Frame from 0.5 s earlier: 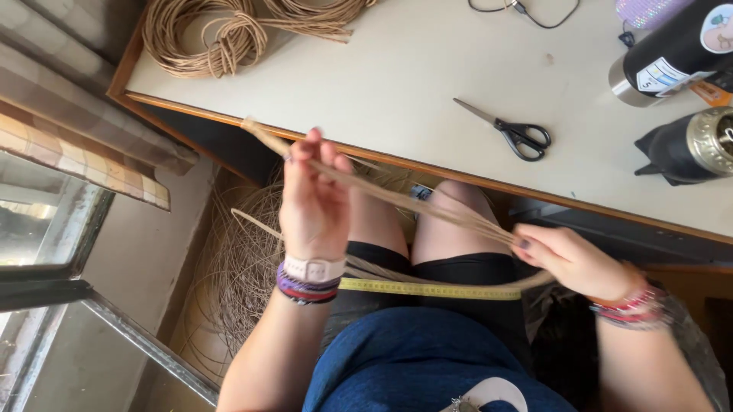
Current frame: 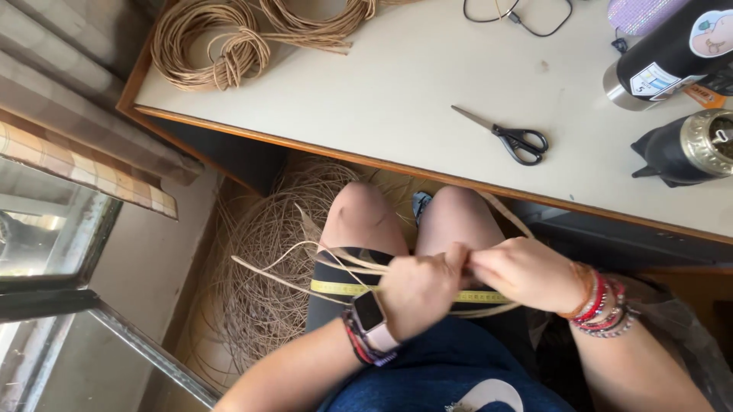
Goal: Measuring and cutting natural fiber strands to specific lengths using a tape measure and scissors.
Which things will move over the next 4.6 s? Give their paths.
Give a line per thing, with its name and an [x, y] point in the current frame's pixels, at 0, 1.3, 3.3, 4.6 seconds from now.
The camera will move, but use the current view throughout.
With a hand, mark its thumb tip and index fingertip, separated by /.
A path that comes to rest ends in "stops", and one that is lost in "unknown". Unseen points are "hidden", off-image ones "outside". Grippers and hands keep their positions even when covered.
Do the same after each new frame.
left hand: [469, 277]/[455, 259] [444, 276]/[432, 235] [474, 279]/[462, 244] [463, 269]/[449, 258]
right hand: [479, 270]/[484, 278] [504, 274]/[523, 280] [479, 261]/[492, 265] [495, 266]/[481, 262]

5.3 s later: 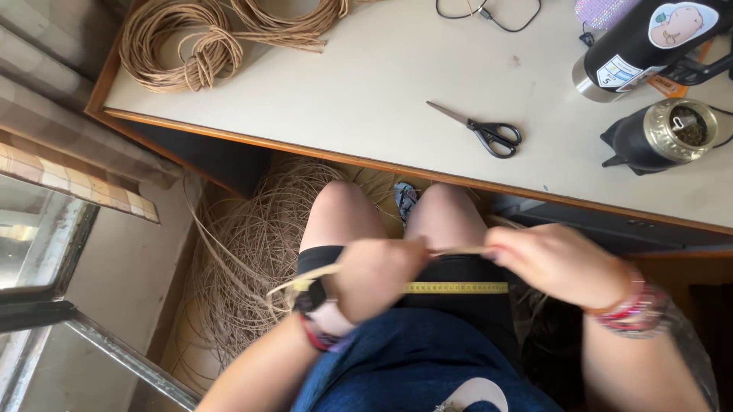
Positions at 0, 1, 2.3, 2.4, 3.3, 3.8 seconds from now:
bunch of tan fiber strands: [452, 250] [416, 248] [339, 253] [334, 255] [394, 243] [414, 240]
black-handled scissors: [480, 128] [480, 128] [480, 126] [476, 125] [430, 245] [436, 242]
left hand: [421, 256]/[412, 252] [366, 260]/[355, 253] [397, 228]/[401, 229] [391, 231]/[394, 230] [383, 253]/[384, 269] [405, 258]/[408, 279]
right hand: [494, 257]/[505, 260] [491, 258]/[504, 262] [513, 146]/[499, 123] [509, 147]/[496, 122] [440, 280]/[424, 260] [453, 266]/[446, 268]

